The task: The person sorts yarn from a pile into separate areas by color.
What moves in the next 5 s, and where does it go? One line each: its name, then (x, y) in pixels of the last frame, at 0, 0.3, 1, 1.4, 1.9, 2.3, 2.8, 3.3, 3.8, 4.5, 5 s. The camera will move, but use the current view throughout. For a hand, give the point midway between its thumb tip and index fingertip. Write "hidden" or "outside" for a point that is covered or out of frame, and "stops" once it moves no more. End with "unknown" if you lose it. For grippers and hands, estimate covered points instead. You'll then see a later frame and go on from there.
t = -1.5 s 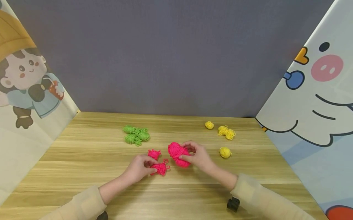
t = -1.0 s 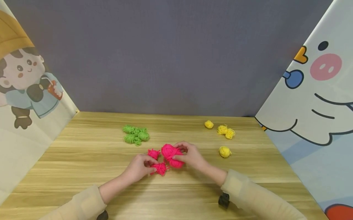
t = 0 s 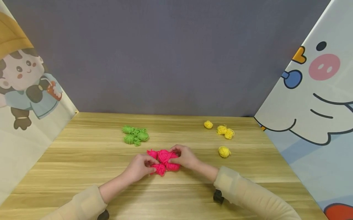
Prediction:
left hand: (158, 169) (157, 168) (159, 156) (163, 153) (164, 150) (166, 151) (168, 154) (167, 156) stops
right hand: (170, 158) (170, 157) (184, 152) (197, 151) (214, 150) (222, 149) (225, 149) (224, 151) (223, 152) stops

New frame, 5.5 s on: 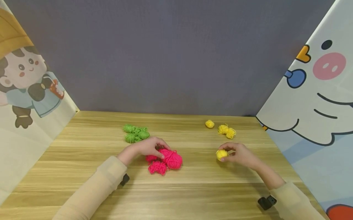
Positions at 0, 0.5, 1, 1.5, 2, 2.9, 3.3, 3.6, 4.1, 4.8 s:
round yellow yarn ball: (222, 155) (218, 159) (214, 167) stops
left hand: (168, 156) (167, 155) (167, 154) (167, 154) (170, 148) (188, 149) (198, 151) (205, 155) (210, 160) (214, 165)
right hand: (222, 157) (218, 161) (214, 169) (213, 170) (213, 169) (222, 146) (222, 131) (220, 125) (219, 121) (215, 122)

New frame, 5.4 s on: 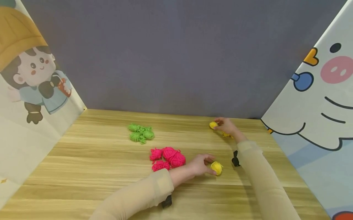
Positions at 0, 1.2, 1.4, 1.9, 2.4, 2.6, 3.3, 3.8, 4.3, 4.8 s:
small yellow yarn ball: (213, 125) (214, 127) (214, 126) (219, 125) (224, 126) (226, 127) (231, 136) (234, 144) (234, 160) (227, 176)
right hand: (216, 125) (214, 126) (216, 125) (221, 125) (225, 126) (227, 127) (233, 136) (237, 146) (237, 162) (230, 178)

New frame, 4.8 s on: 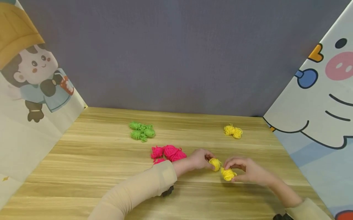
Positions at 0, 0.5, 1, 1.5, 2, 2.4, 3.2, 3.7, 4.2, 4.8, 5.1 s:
small yellow yarn ball: (228, 174) (220, 181) stops
left hand: (217, 166) (218, 166) (217, 166) (214, 164) (212, 167) (216, 176) (222, 182) stops
right hand: (231, 176) (226, 181) (226, 180) (229, 176) (238, 159) (239, 147) (240, 128) (241, 130) (237, 132) stops

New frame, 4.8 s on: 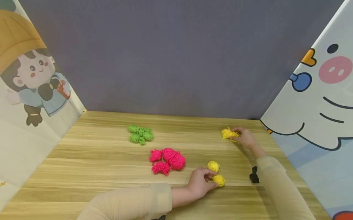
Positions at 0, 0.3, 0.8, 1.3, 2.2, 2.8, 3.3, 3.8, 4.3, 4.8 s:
pair of yellow yarn balls: (230, 134) (232, 135) (235, 133) (236, 133) (246, 132) (248, 139) (246, 147) (237, 159) (231, 165) (226, 170)
right hand: (234, 135) (235, 135) (239, 133) (240, 133) (250, 133) (252, 141) (249, 149) (240, 162) (235, 168) (231, 173)

